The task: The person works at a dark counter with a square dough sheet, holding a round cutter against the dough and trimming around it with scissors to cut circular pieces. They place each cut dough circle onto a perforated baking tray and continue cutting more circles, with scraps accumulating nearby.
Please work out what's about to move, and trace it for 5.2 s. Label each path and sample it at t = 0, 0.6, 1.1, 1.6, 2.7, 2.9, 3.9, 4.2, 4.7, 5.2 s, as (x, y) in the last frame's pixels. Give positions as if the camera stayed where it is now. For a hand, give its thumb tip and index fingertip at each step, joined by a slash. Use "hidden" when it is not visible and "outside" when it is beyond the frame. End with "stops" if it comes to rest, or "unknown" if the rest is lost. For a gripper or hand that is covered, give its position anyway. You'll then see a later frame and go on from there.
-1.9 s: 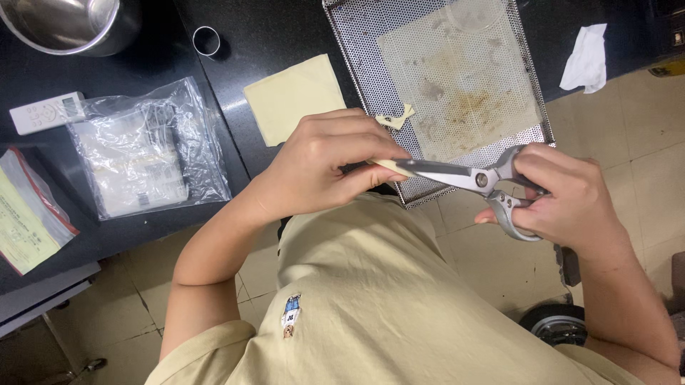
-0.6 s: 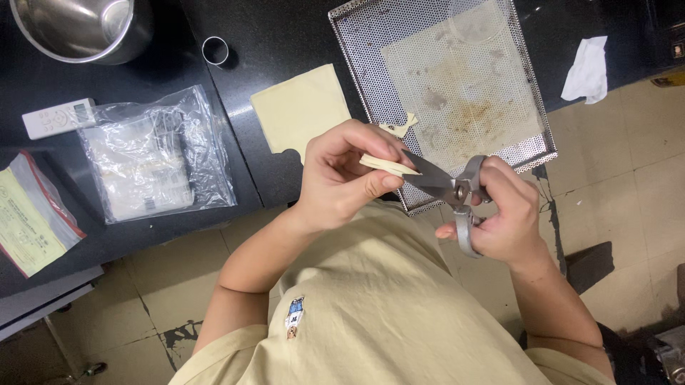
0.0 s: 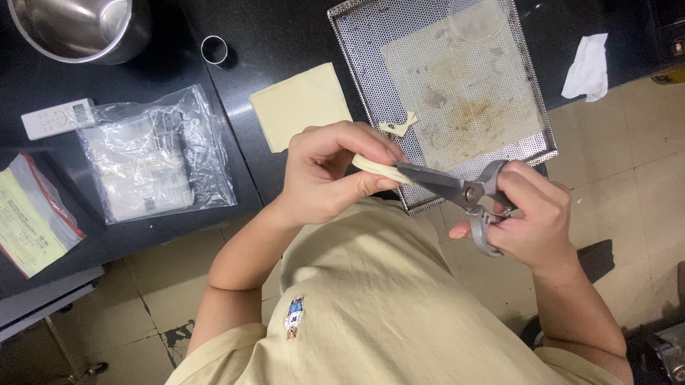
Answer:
metal scissors with grey handles: (470, 194) (475, 197) (471, 198) (484, 189) (410, 210) (417, 204) (389, 157) (352, 149) (334, 143) (319, 67)
round dough piece: (381, 170) (379, 170) (377, 172) (371, 152) (405, 54) stops
curved dough scrap: (399, 126) (399, 126) (399, 126) (399, 126) (399, 126) (409, 124) (277, 32) stops
left hand: (390, 183)/(386, 161) (390, 182)/(392, 154) (389, 183)/(391, 158) (378, 162)/(382, 125) (393, 58)/(392, 49) (393, 131)/(397, 113) (268, 88)/(263, 74) (278, 131)/(270, 126) (296, 125)/(296, 121) (288, 127)/(290, 126)
right hand: (445, 226)/(492, 194) (455, 237)/(492, 195) (453, 240)/(501, 206) (460, 236)/(488, 200) (403, 238)/(427, 231) (411, 234)/(431, 222) (387, 176)/(396, 179) (354, 167)/(369, 176) (339, 163)/(352, 174) (335, 99)/(345, 99)

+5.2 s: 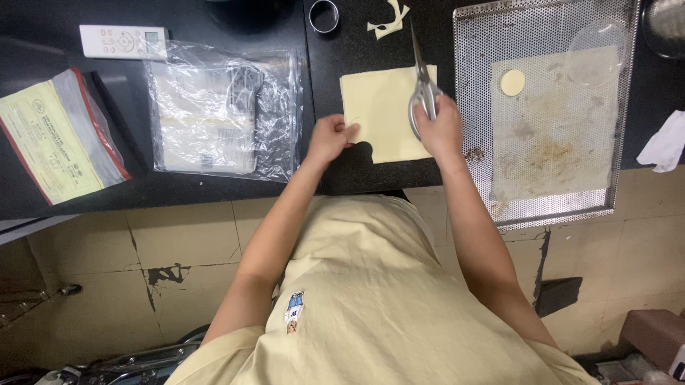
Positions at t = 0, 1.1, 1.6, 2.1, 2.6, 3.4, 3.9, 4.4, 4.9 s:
metal scissors with grey handles: (423, 79) (389, 37) stops
round metal cutter: (324, 16) (355, 128) (355, 129) hidden hidden hidden hidden hidden hidden
left hand: (360, 124)/(359, 121) (360, 147)/(353, 103) (358, 147)/(352, 107) (357, 145)/(347, 109) (347, 123)/(349, 106) (369, 139)/(371, 129) (367, 155)/(371, 137) (356, 161)/(366, 142) (355, 158)/(364, 140)
right hand: (419, 110)/(427, 113) (357, 146)/(369, 120) (359, 147)/(369, 122) (337, 94)/(349, 68) (338, 106)/(350, 67) (316, 109)/(327, 76) (319, 123)/(312, 96) (314, 137)/(313, 103) unknown

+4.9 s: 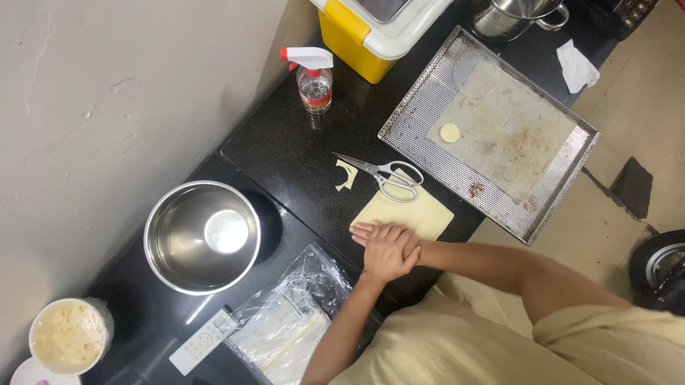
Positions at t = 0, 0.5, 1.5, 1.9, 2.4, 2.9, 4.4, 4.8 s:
left hand: (417, 248)/(410, 231) (415, 243)/(407, 226) (414, 246)/(407, 231) (408, 231)/(398, 218) (403, 226)/(394, 215) (400, 223)/(393, 213) (362, 215)/(359, 213) (372, 210)/(377, 206)

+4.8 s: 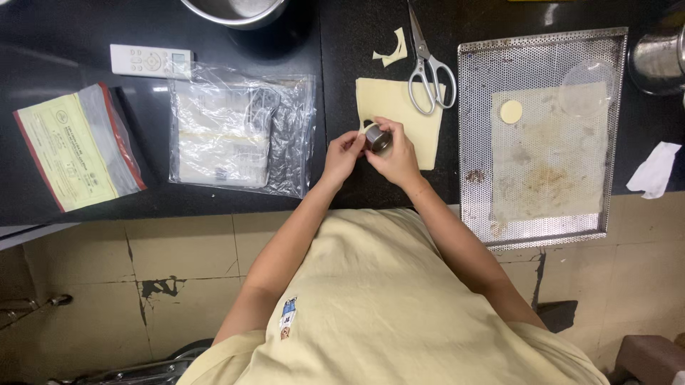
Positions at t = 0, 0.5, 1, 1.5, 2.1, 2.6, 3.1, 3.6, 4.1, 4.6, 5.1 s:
metal scissors with grey handles: (425, 61) (425, 61) (425, 61) (425, 61) (413, 77) (401, 198) (390, 177) (385, 154) (422, 158) (436, 169) (432, 167)
round metal cutter: (378, 139) (396, 130) (428, 79) (437, 19) (439, 26) stops
round dough piece: hidden (368, 133) (366, 136) (356, 142) (352, 148) (349, 148) (347, 146) (337, 129) (393, 108) (409, 123) (406, 120)
left hand: (365, 132)/(372, 134) (371, 131)/(372, 127) (366, 146)/(358, 110) (357, 150)/(356, 143) (343, 153)/(347, 149) (341, 153)/(345, 147) (337, 153)/(341, 147) (337, 133)/(337, 127) (393, 111)/(396, 101) (410, 127)/(409, 113) (407, 124)/(408, 112)
right hand: (366, 150)/(382, 127) (386, 137)/(398, 117) (414, 83)/(432, 62) (423, 48)/(441, 26) (432, 115)/(436, 106) (410, 202)/(408, 222) (398, 182)/(397, 203) (387, 172)/(387, 177) (407, 184)/(401, 168) (417, 189)/(407, 170) (417, 188)/(408, 176)

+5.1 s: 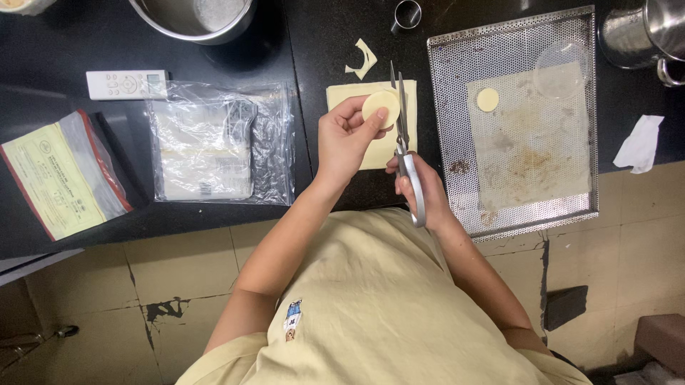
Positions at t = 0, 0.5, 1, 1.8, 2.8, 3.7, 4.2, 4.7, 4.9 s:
metal scissors with grey handles: (404, 148) (404, 150) (406, 155) (417, 127) (450, 148) (517, 221) (520, 216) (482, 174) (451, 160)
round dough piece: (381, 109) (373, 108) (366, 110) (370, 73) (393, 98) (474, 118) (473, 119) (479, 105) (479, 105)
left hand: (382, 112)/(383, 101) (375, 111)/(378, 101) (369, 113)/(376, 100) (369, 79)/(377, 74) (392, 107)/(402, 91) (473, 116)/(474, 106) (463, 130)/(474, 106) (416, 97)/(420, 80) (357, 83)/(351, 67)
right hand: (399, 176)/(391, 166) (402, 180)/(396, 173) (406, 185)/(401, 180) (419, 160)/(416, 160) (425, 168)/(439, 156) (490, 229)/(487, 229) (491, 225)/(485, 228) (461, 191)/(467, 197) (440, 176)/(451, 182)

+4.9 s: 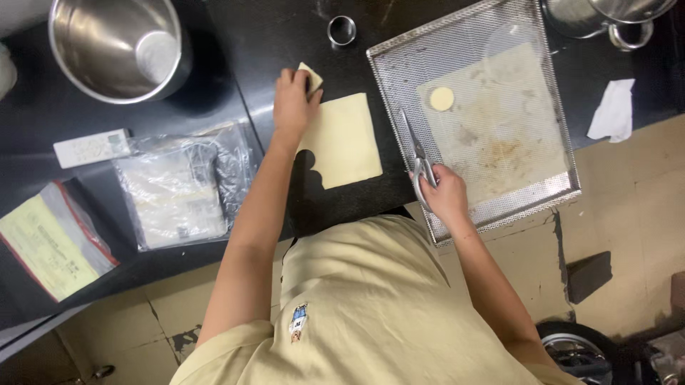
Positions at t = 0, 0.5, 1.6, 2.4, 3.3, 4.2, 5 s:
metal scissors with grey handles: (420, 158) (442, 162) (428, 150) stops
round metal cutter: (341, 30) (341, 30) (296, 133) (294, 133) (294, 132) hidden hidden
curved dough scrap: (310, 79) (289, 62) stops
left hand: (317, 95)/(308, 80) (286, 115)/(283, 106) (291, 119)/(285, 111) (292, 120)/(286, 114) (283, 111)/(283, 111) (340, 95)/(330, 58) (335, 95)/(328, 60)
right hand: (415, 174)/(429, 178) (446, 181)/(462, 167) (305, 144)/(299, 119) (306, 147)/(293, 118) (307, 151)/(296, 109) (270, 115)/(268, 102) (279, 85)/(273, 73)

